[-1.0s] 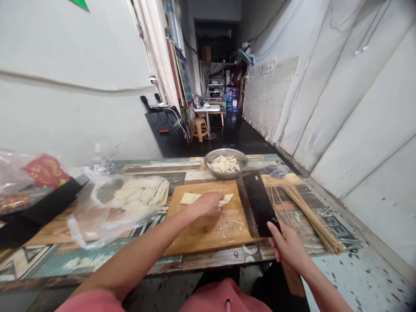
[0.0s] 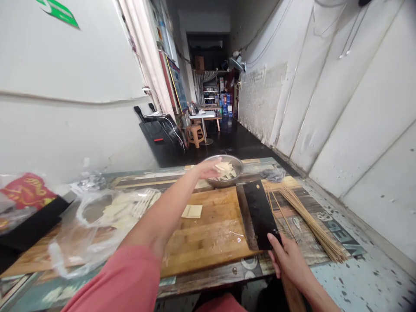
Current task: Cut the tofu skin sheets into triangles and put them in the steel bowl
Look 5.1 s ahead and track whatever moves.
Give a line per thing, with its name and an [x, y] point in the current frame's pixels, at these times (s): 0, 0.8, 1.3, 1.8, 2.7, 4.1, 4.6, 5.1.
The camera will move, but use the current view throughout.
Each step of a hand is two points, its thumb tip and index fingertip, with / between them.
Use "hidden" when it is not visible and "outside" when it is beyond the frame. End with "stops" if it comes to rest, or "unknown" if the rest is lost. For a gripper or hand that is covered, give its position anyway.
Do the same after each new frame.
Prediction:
black cleaver with wooden handle: [259, 216] [202, 223] [197, 220] [211, 228] [203, 230] [246, 218] [245, 218] [217, 225]
tofu skin sheet: [192, 211] [186, 227] [185, 226] [201, 241] [198, 243] hidden hidden hidden
square tofu skin piece: hidden hidden hidden [195, 210] [195, 210] [195, 210] [201, 211] [206, 232]
right hand: [267, 235]/[271, 249] [219, 230]/[224, 234] [210, 226]/[218, 233] [230, 235]/[234, 242] [225, 239]/[229, 246] [256, 235]/[260, 248] [255, 234]/[259, 248] [238, 234]/[242, 241]

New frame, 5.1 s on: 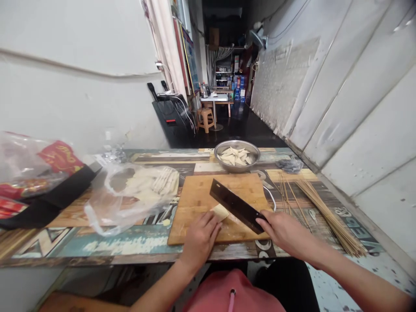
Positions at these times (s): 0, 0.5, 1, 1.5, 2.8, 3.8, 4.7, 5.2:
black cleaver with wooden handle: [237, 207] [234, 210] [231, 207] [232, 207] [270, 197] hidden hidden hidden
clear plastic bag of tofu skin: [131, 193] [131, 193] [131, 193] [131, 193] [131, 193] [131, 193] [142, 191] [142, 191]
square tofu skin piece: [220, 212] [219, 216] [221, 217] [222, 217] [235, 195] [233, 154] hidden hidden
left hand: [218, 224]/[221, 217] [219, 227]/[222, 219] [216, 227]/[221, 218] [216, 228]/[221, 219] [235, 199]/[238, 193] [242, 154]/[242, 156] [140, 182]/[144, 170] [151, 173]/[147, 172]
right hand: [259, 218]/[261, 224] [256, 214]/[262, 219] [255, 209]/[263, 214] [256, 209]/[263, 213] [285, 218]/[282, 222] unknown

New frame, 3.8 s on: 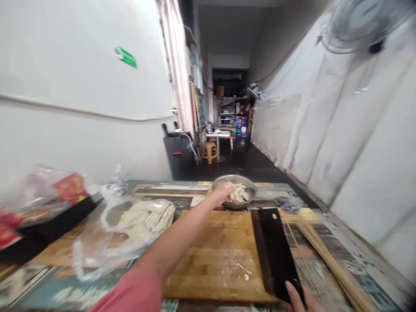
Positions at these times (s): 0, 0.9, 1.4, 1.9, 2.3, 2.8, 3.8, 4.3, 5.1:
black cleaver with wooden handle: hidden hidden hidden [266, 245] [261, 245] [263, 242] [246, 262] [245, 261] [230, 263]
clear plastic bag of tofu skin: [125, 231] [136, 224] [138, 225] [126, 226] [145, 227] stops
tofu skin sheet: hidden hidden hidden [139, 223] [190, 217] [202, 209] [227, 265] [226, 267] [216, 264]
tofu skin sheet: hidden hidden hidden hidden hidden [198, 212] [198, 230] stops
left hand: [238, 190]/[238, 191] [137, 214]/[144, 201] [149, 205]/[146, 203] [135, 222]/[137, 224] [186, 221]/[183, 223] [193, 215]/[188, 218] [226, 278]/[226, 264] [226, 279]/[226, 264] [207, 278]/[214, 267]

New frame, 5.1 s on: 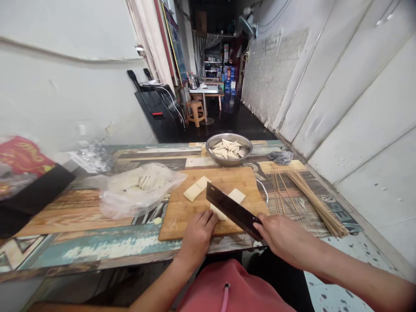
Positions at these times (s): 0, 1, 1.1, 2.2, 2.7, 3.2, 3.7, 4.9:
black cleaver with wooden handle: [233, 211] [235, 202] [240, 196] [240, 169] [267, 184] [252, 198] [248, 198] [254, 178]
tofu skin sheet: [219, 212] [217, 212] [219, 214] [231, 149] hidden hidden hidden hidden
left hand: [212, 224]/[217, 215] [215, 218]/[216, 211] [217, 217]/[218, 207] [233, 154]/[227, 153] [241, 189]/[233, 187] [228, 206]/[232, 204] [228, 209]/[232, 203] [231, 204]/[233, 194]
right hand: [258, 223]/[261, 232] [257, 219]/[257, 224] [261, 216]/[260, 221] [273, 177]/[270, 179] [290, 203]/[291, 208] [273, 211]/[275, 219] [271, 205]/[276, 212] [275, 198]/[277, 206]

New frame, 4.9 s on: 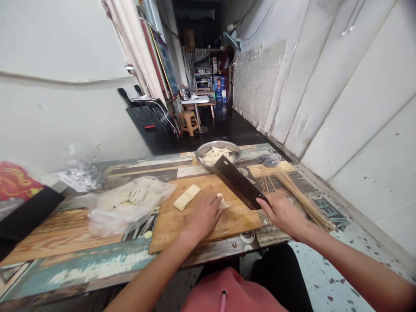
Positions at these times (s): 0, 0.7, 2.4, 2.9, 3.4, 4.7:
black cleaver with wooden handle: [238, 183] [254, 192] hidden hidden [376, 242] [238, 173]
square tofu skin piece: [223, 203] [220, 203] hidden hidden hidden [218, 158]
right hand: [258, 200]/[262, 207] [268, 210]/[270, 222] unknown

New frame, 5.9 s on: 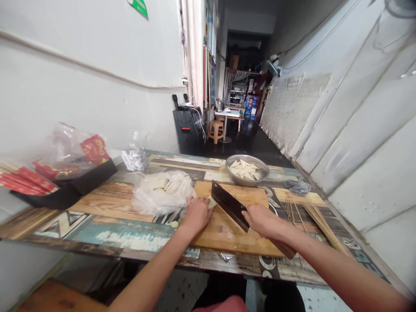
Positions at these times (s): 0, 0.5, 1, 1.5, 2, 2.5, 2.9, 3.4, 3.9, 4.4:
black cleaver with wooden handle: [231, 207] [240, 205] [247, 231] [241, 219] [267, 222] [277, 231] [277, 234] [264, 223] [258, 233] [256, 235]
tofu skin sheet: [211, 204] [229, 225] [227, 230] [224, 225] [218, 224] [231, 170] hidden hidden hidden hidden
square tofu skin piece: hidden [214, 193] [214, 193] [214, 193] [214, 193] [214, 193] [223, 205] [240, 231] stops
left hand: [212, 208]/[211, 206] [229, 233]/[233, 228] [227, 239]/[232, 232] [229, 236]/[232, 232] [225, 237]/[234, 224] [241, 175]/[239, 171] [229, 192]/[227, 186] [239, 236]/[243, 232] [239, 244]/[244, 237] [238, 242]/[243, 237]
right hand: [243, 210]/[248, 224] [255, 216]/[258, 224] [269, 244]/[271, 256] [262, 234]/[264, 242] [284, 242]/[286, 258] [292, 253]/[292, 269] [293, 254]/[294, 271] [284, 245]/[284, 258] [280, 249]/[282, 262] [277, 249]/[282, 263]

